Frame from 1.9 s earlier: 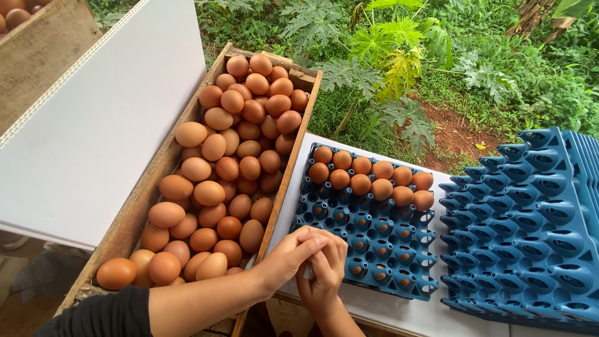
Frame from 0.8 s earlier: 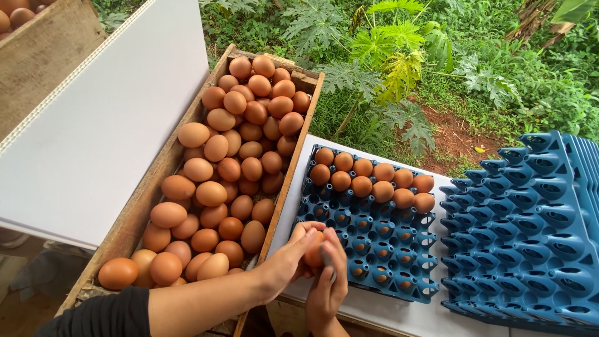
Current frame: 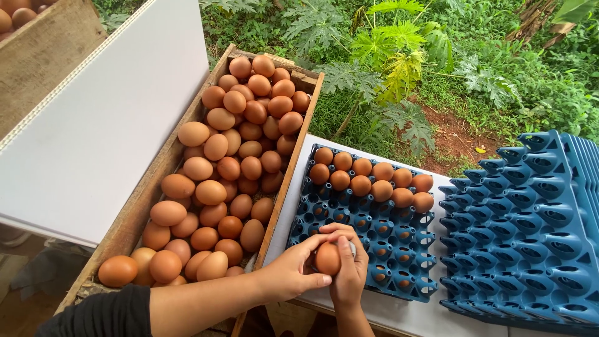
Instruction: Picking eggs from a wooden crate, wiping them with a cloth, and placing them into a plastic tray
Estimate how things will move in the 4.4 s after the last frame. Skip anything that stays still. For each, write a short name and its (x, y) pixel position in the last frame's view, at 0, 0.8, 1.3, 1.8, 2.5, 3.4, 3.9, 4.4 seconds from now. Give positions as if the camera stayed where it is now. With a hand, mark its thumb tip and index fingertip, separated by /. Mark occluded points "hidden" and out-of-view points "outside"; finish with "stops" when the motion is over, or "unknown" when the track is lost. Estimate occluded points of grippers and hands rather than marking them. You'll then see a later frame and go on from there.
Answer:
brown egg: (328, 258) (324, 244) (326, 249) (320, 256) (331, 261) (334, 256) (325, 255) (317, 245)
grey cloth: (351, 250) (341, 246) (345, 248) (349, 261) hidden (331, 297) (331, 308) (335, 311)
left hand: (331, 279)/(341, 236) (328, 266)/(323, 231) (335, 267)/(321, 241) (331, 259)/(328, 256) (334, 273)/(342, 247) (333, 273)/(339, 235) (336, 276)/(335, 237) (329, 263)/(330, 227)
right hand: (343, 238)/(327, 243) (323, 247)/(324, 227) (344, 242)/(328, 235) (333, 243)/(338, 257) (351, 242)/(320, 247) (322, 261)/(317, 238) (336, 251)/(313, 248) (328, 251)/(312, 256)

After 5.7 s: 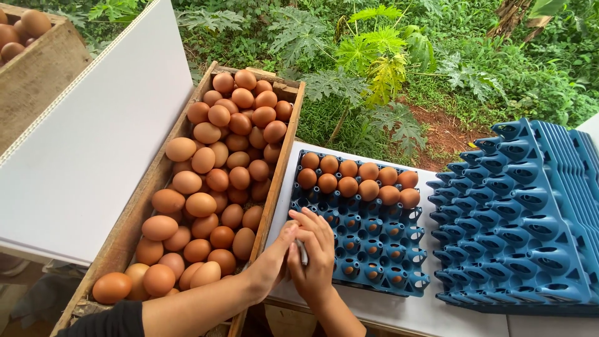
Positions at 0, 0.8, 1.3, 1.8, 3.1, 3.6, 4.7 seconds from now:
brown egg: hidden (301, 249) (301, 232) (325, 240) (308, 253) (307, 241) (410, 215)
grey cloth: (302, 251) (315, 230) (311, 239) (337, 252) (322, 256) (329, 277) (421, 235)
left hand: (294, 227)/(313, 227) (307, 243)/(317, 224) (297, 235)/(297, 204) (315, 257)/(318, 221) (306, 242)/(318, 242) (310, 245)/(310, 228) (316, 259)/(328, 254)
right hand: (295, 241)/(289, 238) (308, 233)/(295, 231) (296, 240)/(301, 218) (325, 246)/(316, 229) (315, 243)/(304, 238) (323, 244)/(307, 232) (404, 224)/(409, 207)

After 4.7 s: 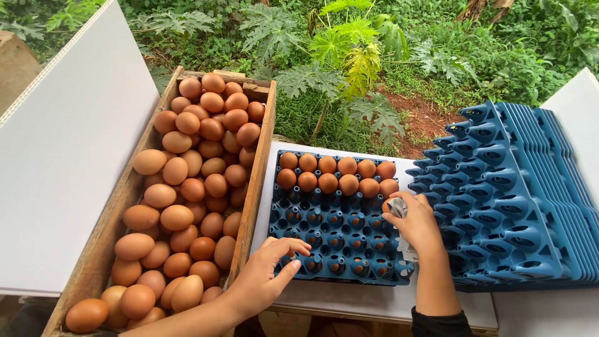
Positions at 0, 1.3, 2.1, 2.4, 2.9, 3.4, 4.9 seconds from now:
grey cloth: (402, 225) (394, 226) (299, 254) (290, 252) (292, 255) (300, 253) (292, 250)
left hand: (296, 263)/(308, 256) (298, 269)/(309, 265) (289, 254)/(290, 248) (286, 248)/(283, 245) (290, 257)/(294, 246) (297, 266)/(283, 219) (278, 249)/(275, 240)
right hand: (385, 216)/(389, 199) (382, 209)/(394, 202) (298, 269)/(284, 222) (299, 257)/(295, 234) (310, 245)/(315, 249) (308, 237)/(318, 237) (285, 244)/(269, 219)

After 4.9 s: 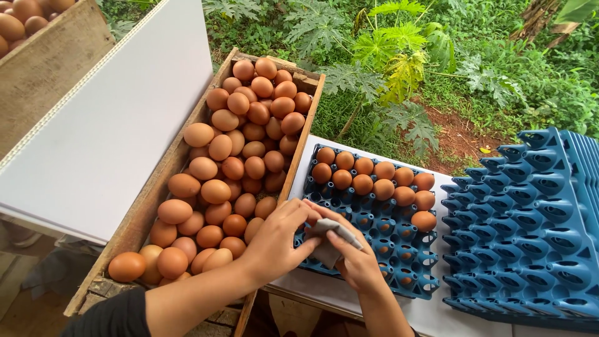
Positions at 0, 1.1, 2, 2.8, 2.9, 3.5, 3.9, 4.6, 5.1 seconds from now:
light brown egg: (215, 191) (215, 191) (215, 191) (215, 191) (215, 191) (221, 197) (221, 199) (223, 203) (224, 205)
left hand: (319, 237)/(318, 227) (215, 207)/(219, 181) (225, 208)/(205, 185) (226, 210)/(202, 189) (227, 211)/(204, 189) (228, 210)/(204, 191) (229, 214)/(203, 192) (230, 217)/(205, 192) (230, 221)/(208, 197)
right hand: (328, 233)/(313, 206) (345, 230)/(331, 220) stops

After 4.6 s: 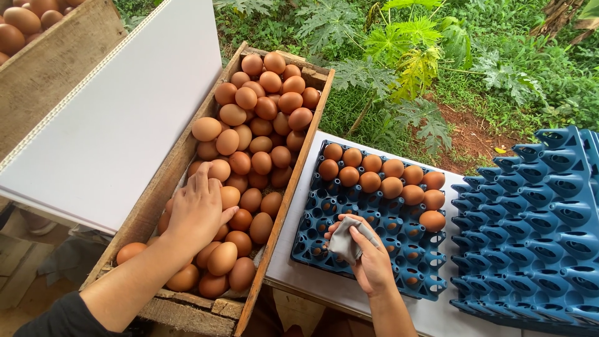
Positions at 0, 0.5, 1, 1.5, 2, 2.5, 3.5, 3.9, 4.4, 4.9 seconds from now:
grey cloth: (348, 239) (349, 239) (349, 239) (350, 239) (352, 239) (353, 236) (352, 249) (339, 260) (363, 252) (387, 253)
light brown egg: (228, 197) (230, 199) (230, 197) (230, 199) (239, 191) (285, 224) (338, 241) (343, 236) (348, 231) (351, 237)
left hand: (236, 211)/(211, 186) (236, 215)/(214, 191) (235, 213)/(215, 183) (239, 216)/(219, 190) (231, 173)/(257, 181) (300, 220)/(299, 216) (333, 218)/(355, 225) (334, 221)/(357, 215) (345, 234)/(351, 215) (341, 223)/(366, 225)
right hand: (352, 227)/(341, 218) (352, 227)/(341, 218) (353, 226)/(342, 217) (354, 227)/(342, 218) (355, 226)/(343, 218) (357, 226)/(348, 209) (348, 240)/(341, 221) (336, 245)/(329, 231) (363, 251)/(362, 223) (421, 254)/(405, 229)

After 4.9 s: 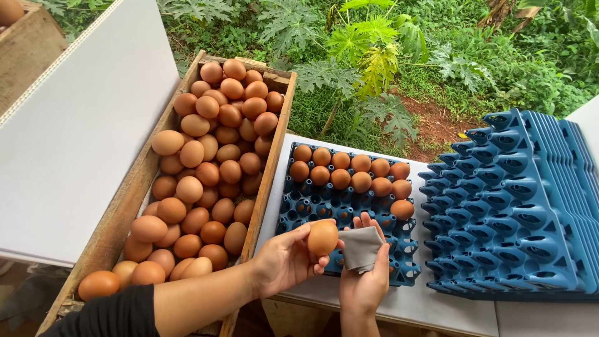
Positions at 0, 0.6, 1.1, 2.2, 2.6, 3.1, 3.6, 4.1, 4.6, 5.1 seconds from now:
grey cloth: (359, 248) hidden hidden hidden (353, 249) (344, 254) (332, 262) (334, 235) (334, 242) (334, 248)
light brown egg: (322, 238) (331, 252) (329, 261) (328, 258) (320, 249) (320, 250) (319, 252) (325, 252) (326, 253) (320, 240)
left hand: (311, 225)/(336, 224) (329, 265)/(327, 238) (333, 283)/(330, 244) (331, 277)/(335, 241) (327, 268)/(331, 228) (330, 271)/(325, 247) (328, 267)/(329, 243) (329, 271)/(332, 228) (328, 268)/(332, 241) (320, 254)/(318, 232)
right hand: (391, 246)/(374, 223) (350, 237)/(323, 230) (342, 239)/(329, 245) (342, 235)/(317, 256) (341, 235)/(330, 241) (319, 273)/(299, 249) (350, 266)/(316, 235) (333, 235)/(322, 211) (333, 247)/(319, 231) (315, 243)/(317, 223)

